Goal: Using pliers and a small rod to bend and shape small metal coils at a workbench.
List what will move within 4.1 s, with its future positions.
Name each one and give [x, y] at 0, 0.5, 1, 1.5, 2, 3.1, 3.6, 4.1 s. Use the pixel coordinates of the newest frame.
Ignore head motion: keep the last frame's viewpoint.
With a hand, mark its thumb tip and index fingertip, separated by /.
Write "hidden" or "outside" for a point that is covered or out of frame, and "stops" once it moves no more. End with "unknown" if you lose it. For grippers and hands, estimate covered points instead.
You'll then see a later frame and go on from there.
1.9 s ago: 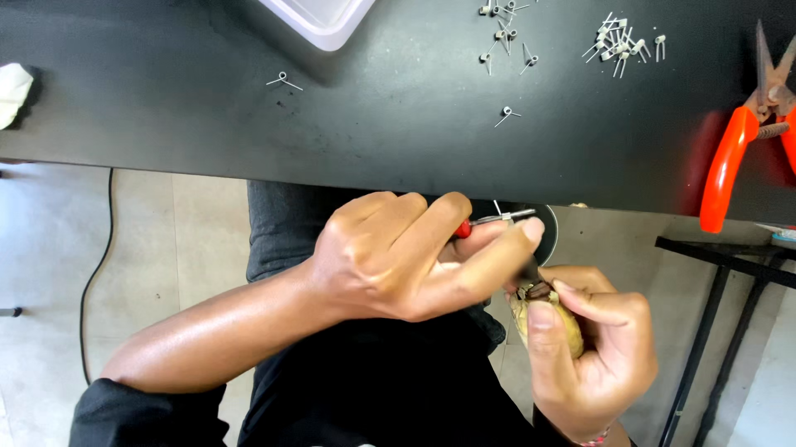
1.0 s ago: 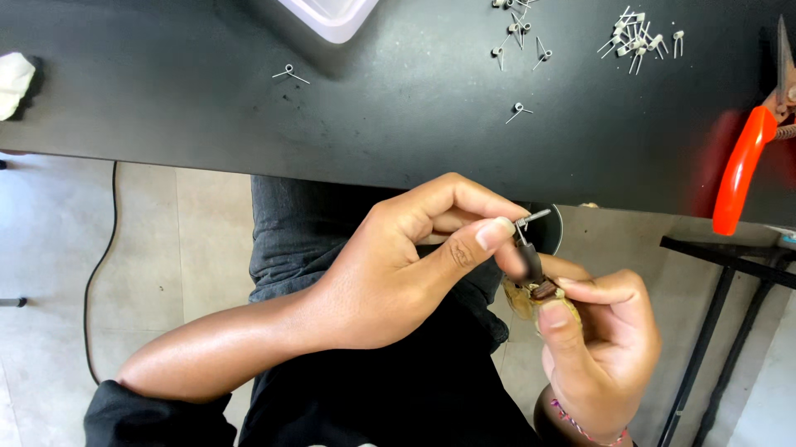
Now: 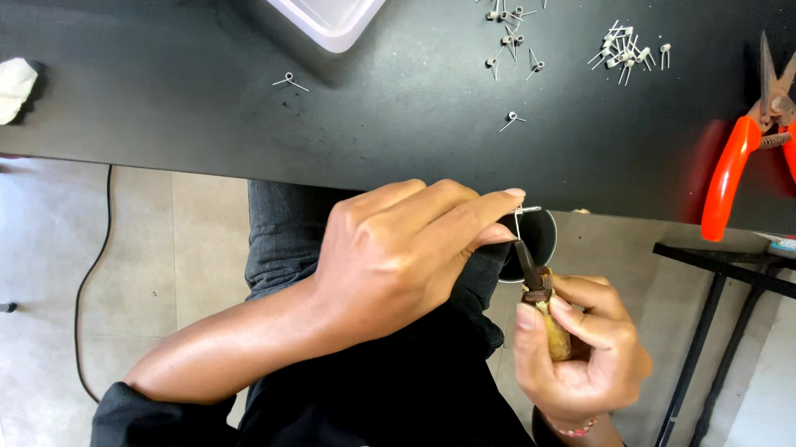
red-handled metal rod: [530, 210] [464, 225] [520, 218] [536, 256] [529, 244] [532, 242] [510, 236] [527, 231]
pliers with yellow wrapped handles: [539, 293] [540, 300] [538, 298] [547, 308] [546, 296] [540, 296] stops
small metal coil: [519, 214] [520, 223] [507, 224] [525, 254] [519, 245] [520, 245] [516, 237] [513, 235]
left hand: [509, 219]/[511, 197] [514, 228]/[516, 196] [487, 232]/[502, 213] [519, 275]/[515, 246] [496, 253]/[509, 210] [514, 255]/[515, 231] [493, 234]/[510, 216] [479, 234]/[513, 228]
right hand: [525, 311]/[559, 314] [537, 318]/[569, 316] [533, 318]/[566, 318] [549, 329]/[578, 314] [543, 316]/[574, 307] [538, 314]/[569, 307] stops

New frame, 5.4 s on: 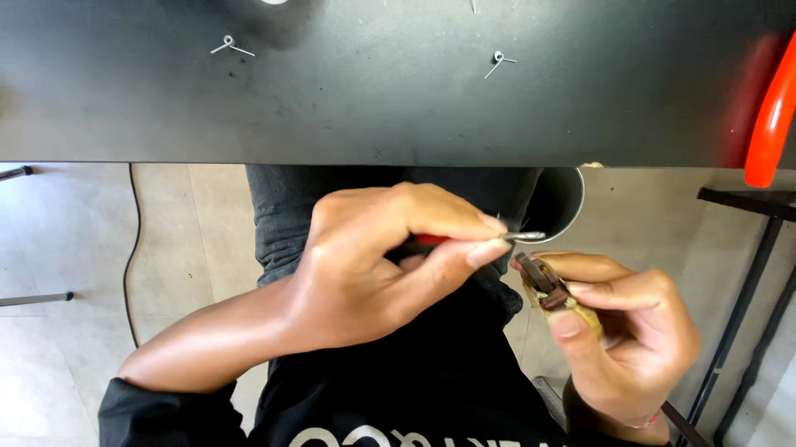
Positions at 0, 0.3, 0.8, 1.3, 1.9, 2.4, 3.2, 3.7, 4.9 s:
red-handled metal rod: [435, 240] [542, 334] [513, 362] [498, 336] [454, 270] [415, 263] [425, 228] [426, 236] [414, 316]
pliers with yellow wrapped handles: [555, 297] [614, 331] [522, 328] [562, 339] [582, 297] [500, 328] [480, 296] [497, 293] [567, 432]
small metal coil: [507, 236] [524, 336] [464, 309] [475, 298] [500, 299] [473, 301] [501, 272] [515, 258] [451, 403]
left hand: [490, 251]/[488, 229] [514, 340]/[520, 307] [491, 327]/[483, 326] [472, 305]/[473, 307] [476, 285]/[506, 196] [472, 276]/[459, 304] [479, 226]/[464, 242] [491, 236]/[483, 248] [450, 391]/[489, 339]
right hand: [563, 314]/[586, 304] [595, 337]/[617, 305] [513, 333]/[489, 272] [524, 338]/[539, 319] [570, 312]/[594, 303] [552, 336]/[570, 324] [526, 323]/[565, 312] [537, 329]/[577, 311] [652, 375]/[559, 351]

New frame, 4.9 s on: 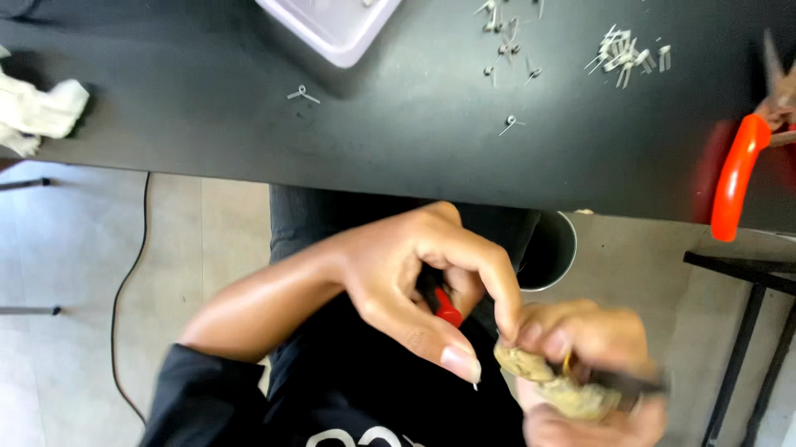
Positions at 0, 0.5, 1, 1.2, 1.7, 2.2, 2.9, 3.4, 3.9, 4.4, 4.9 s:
red-handled metal rod: [445, 310] [463, 303] [461, 292] [474, 301] [477, 285] [498, 292] [476, 291] [423, 296] [448, 260] [573, 167] [597, 168]
pliers with yellow wrapped handles: [578, 382] [544, 413] [565, 407] [567, 407] [580, 400] [592, 391] [579, 370] [519, 273] [488, 286] stops
orange-handled snips: [774, 119] [774, 119] [774, 119] [774, 119] [774, 119] [774, 119] [774, 119] [774, 119] [774, 119] [745, 221] [619, 233]
small metal coil: [475, 385] [496, 368] [525, 334] [528, 344] [533, 343] [539, 343] [519, 326] [506, 316] [528, 265] [667, 165] [694, 158]
left hand: [475, 373]/[507, 333] [497, 365]/[480, 343] [504, 361]/[540, 302] [532, 313]/[539, 329] [518, 334]/[540, 332] [533, 339]/[557, 335] [528, 332]/[535, 339] [504, 325]/[501, 302] [519, 262]/[518, 254] [660, 145]/[661, 162] [672, 137]/[683, 161]
right hand: [643, 381]/[562, 363] [502, 387]/[573, 423] [530, 357]/[599, 408] [531, 360]/[602, 407] [574, 419]/[614, 406] [539, 362]/[572, 366] [513, 359]/[554, 349] [493, 271]/[505, 246] [786, 160]/outside [759, 299]/[773, 211] [622, 288]/[660, 225]

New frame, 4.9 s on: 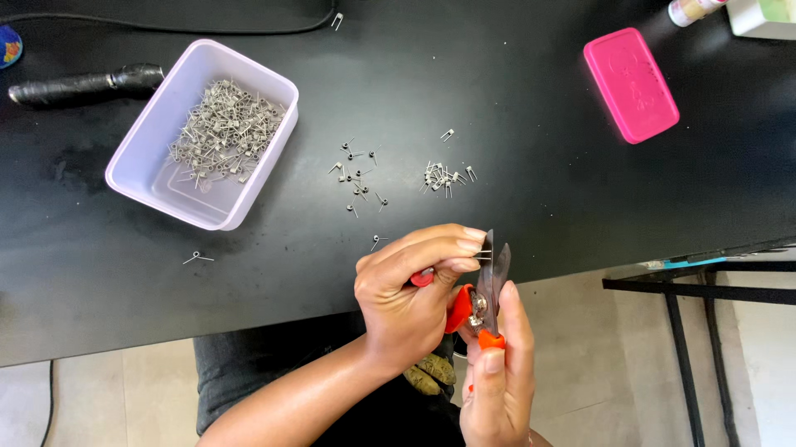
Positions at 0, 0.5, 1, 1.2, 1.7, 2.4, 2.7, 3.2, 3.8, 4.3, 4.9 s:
red-handled metal rod: [423, 277] [423, 274] [433, 267] [427, 262] [403, 274] [361, 360] [362, 362] [377, 317] [351, 338] [345, 342] [400, 284]
orange-handled snips: [483, 307] [480, 307] [491, 294] [542, 280] [541, 198] [541, 198] [541, 198] [541, 198] [541, 198] [537, 198] [471, 309]
small metal coil: [484, 255] [483, 251] [494, 246] [481, 245] [449, 248] [415, 251] [415, 251] [416, 289] [417, 343] [418, 332] [466, 260]
left hand: [462, 246]/[471, 262] [463, 243]/[471, 259] [478, 240]/[481, 249] [472, 247]/[476, 242] [403, 252]/[408, 250] [397, 346]/[415, 342] [404, 344]/[419, 335] [419, 297]/[417, 270] [402, 342]/[400, 332] [404, 324]/[402, 327] [417, 257]/[445, 265]
right hand: [493, 354]/[509, 293] [490, 352]/[507, 290] [504, 329]/[512, 265] [541, 322]/[577, 264] [524, 227]/[533, 192] [434, 275]/[419, 264] [448, 257]/[436, 246] [432, 303]/[426, 296] [449, 333]/[467, 327] [501, 226]/[548, 181] [473, 349]/[498, 278]

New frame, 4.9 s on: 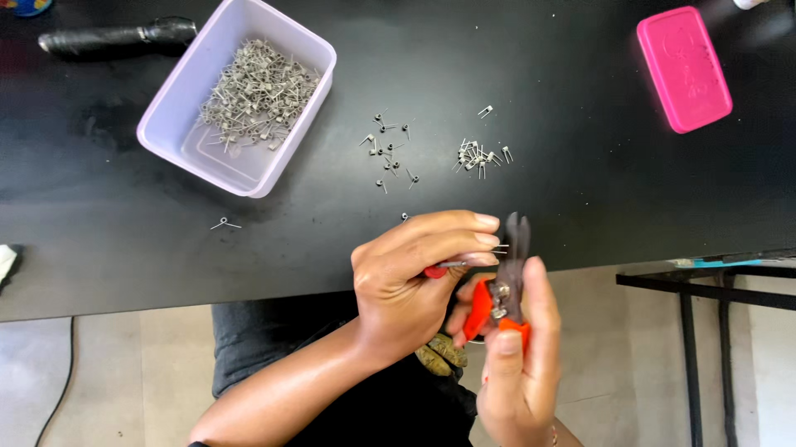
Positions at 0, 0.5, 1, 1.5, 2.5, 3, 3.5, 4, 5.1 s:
red-handled metal rod: [435, 269] [435, 268] [433, 253] [408, 255] [379, 353] [385, 344] [362, 335] [373, 365] [366, 321]
orange-handled snips: [502, 299] [495, 302] [501, 288] [607, 208] [609, 189] stops
small metal coil: [500, 248] [500, 247] [497, 234] [467, 239] [416, 247] hidden hidden hidden hidden
small metal coil: [404, 216] [404, 216] [404, 216] [404, 216] [404, 216] [404, 216] [439, 277] [459, 334] [429, 304]
left hand: [453, 242]/[487, 253] [444, 254]/[484, 246] [459, 226]/[484, 236] [390, 264]/[422, 246] [399, 360]/[407, 348] [403, 350]/[414, 334] [396, 328]/[408, 317] [390, 366]/[402, 354] [408, 314]/[418, 306]
right hand: [505, 340]/[535, 270] [499, 341]/[524, 279] [508, 322]/[526, 253] [582, 209]/[630, 162] [440, 272]/[426, 265] [446, 206]/[435, 196] [440, 273]/[432, 264] [458, 346]/[462, 334] [424, 361]/[419, 335]

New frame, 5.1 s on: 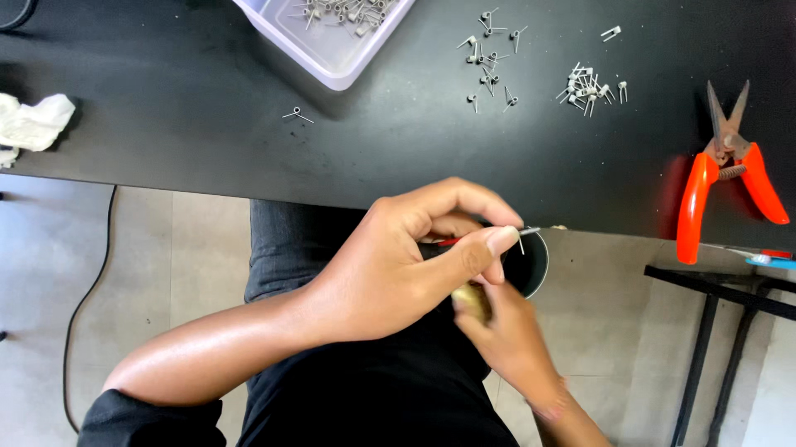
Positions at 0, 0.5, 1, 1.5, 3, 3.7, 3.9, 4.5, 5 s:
red-handled metal rod: [450, 242] [444, 236] [448, 233] [442, 227] [506, 227] [505, 219] [505, 214] [499, 218] [514, 243]
pliers with yellow wrapped handles: [470, 299] [540, 290] [532, 290] [533, 291] [526, 298] [524, 299] [524, 295] [526, 298] [535, 302]
small metal coil: [520, 237] [510, 227] [507, 227] [482, 224] [501, 238] [499, 227] [499, 223] [492, 226] [510, 247]
left hand: [507, 240]/[512, 236] [494, 225]/[501, 228] [496, 228]/[499, 230] [465, 229]/[471, 204] [477, 239]/[498, 237] [491, 222]/[488, 208] [486, 225]/[487, 205] [479, 215]/[486, 214] [484, 244]/[493, 195]
right hand: [461, 304]/[459, 278] [545, 303]/[568, 294] [531, 304]/[560, 301] [540, 304]/[561, 299] [537, 312]/[553, 302] [519, 313]/[549, 311] [511, 311]/[546, 312] [516, 314]/[554, 314] [533, 319]/[561, 304]

